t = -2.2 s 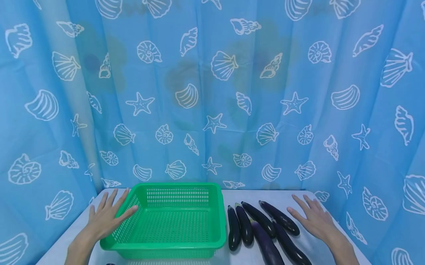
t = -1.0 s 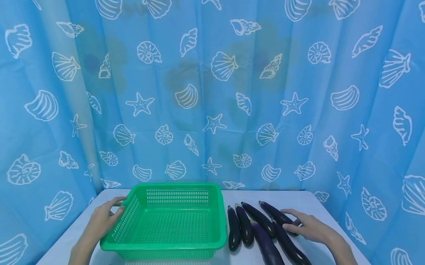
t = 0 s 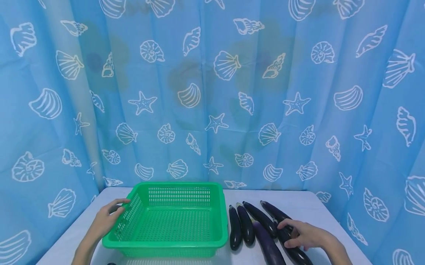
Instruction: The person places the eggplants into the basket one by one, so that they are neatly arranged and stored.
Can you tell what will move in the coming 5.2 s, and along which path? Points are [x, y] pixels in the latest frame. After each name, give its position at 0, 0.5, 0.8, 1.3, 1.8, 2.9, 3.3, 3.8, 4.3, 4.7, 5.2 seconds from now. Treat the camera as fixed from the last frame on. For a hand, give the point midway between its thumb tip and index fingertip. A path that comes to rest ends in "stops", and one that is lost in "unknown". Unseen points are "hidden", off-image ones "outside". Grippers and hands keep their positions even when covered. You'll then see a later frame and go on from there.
slender glossy black eggplant: [292, 247] [293, 247] [293, 247] [293, 247] [294, 243] [292, 233] [291, 230] [288, 227] [285, 224] [281, 222] [274, 220]
right hand: [282, 232] [282, 232] [282, 232] [282, 232] [283, 228] [282, 218] [281, 215] [280, 211] [277, 209] [273, 207] [266, 205]

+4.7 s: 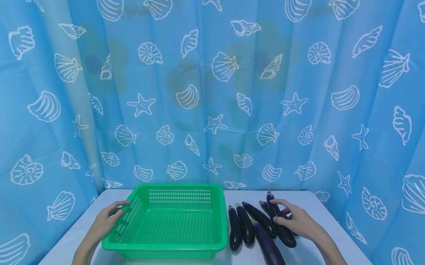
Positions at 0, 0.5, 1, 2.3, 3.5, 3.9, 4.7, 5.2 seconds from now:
slender glossy black eggplant: [280, 222] [273, 220] [263, 218] [236, 215] [214, 212] [208, 212] [198, 216] [194, 218]
right hand: [272, 207] [265, 205] [256, 203] [230, 198] [210, 196] [205, 196] [196, 201] [192, 203]

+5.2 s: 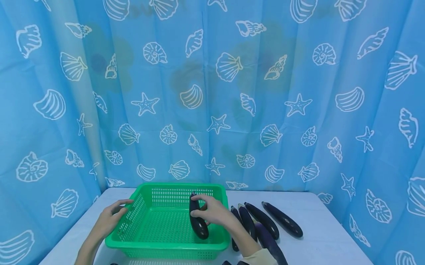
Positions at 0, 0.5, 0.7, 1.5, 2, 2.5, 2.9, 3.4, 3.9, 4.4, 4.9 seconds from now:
slender glossy black eggplant: [197, 218] [194, 219] [193, 220] [186, 221] [183, 222] [183, 224] stops
right hand: [195, 203] [193, 205] [192, 206] [185, 208] [182, 208] [183, 211] [185, 212] [185, 215] stops

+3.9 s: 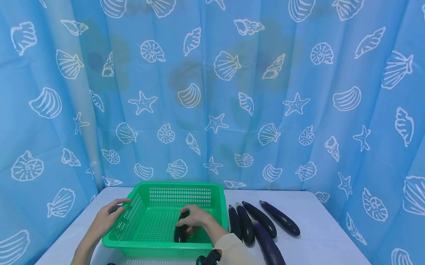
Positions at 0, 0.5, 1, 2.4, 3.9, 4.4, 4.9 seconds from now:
right hand: [183, 215] [182, 216] [181, 215] [181, 216] [191, 192] [204, 191] [218, 192]

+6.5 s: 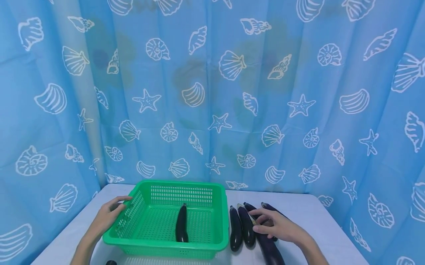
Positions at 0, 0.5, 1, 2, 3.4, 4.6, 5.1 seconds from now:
large purple eggplant with green stem: [269, 248] [269, 248] [269, 248] [269, 248] [269, 244] [270, 238] [269, 236]
right hand: [253, 215] [259, 220] [263, 226] [262, 236] [263, 233] [264, 221] [263, 217]

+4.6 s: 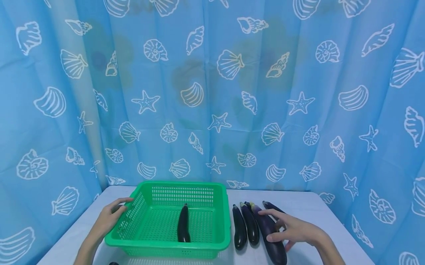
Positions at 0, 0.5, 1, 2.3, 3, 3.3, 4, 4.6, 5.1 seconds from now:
large purple eggplant with green stem: [272, 236] [270, 234] [268, 231] [263, 224] [255, 222] [252, 221] [247, 221] [240, 219] [233, 212]
right hand: [265, 219] [264, 216] [264, 213] [261, 206] [255, 205] [252, 204] [247, 203] [241, 201] [234, 195]

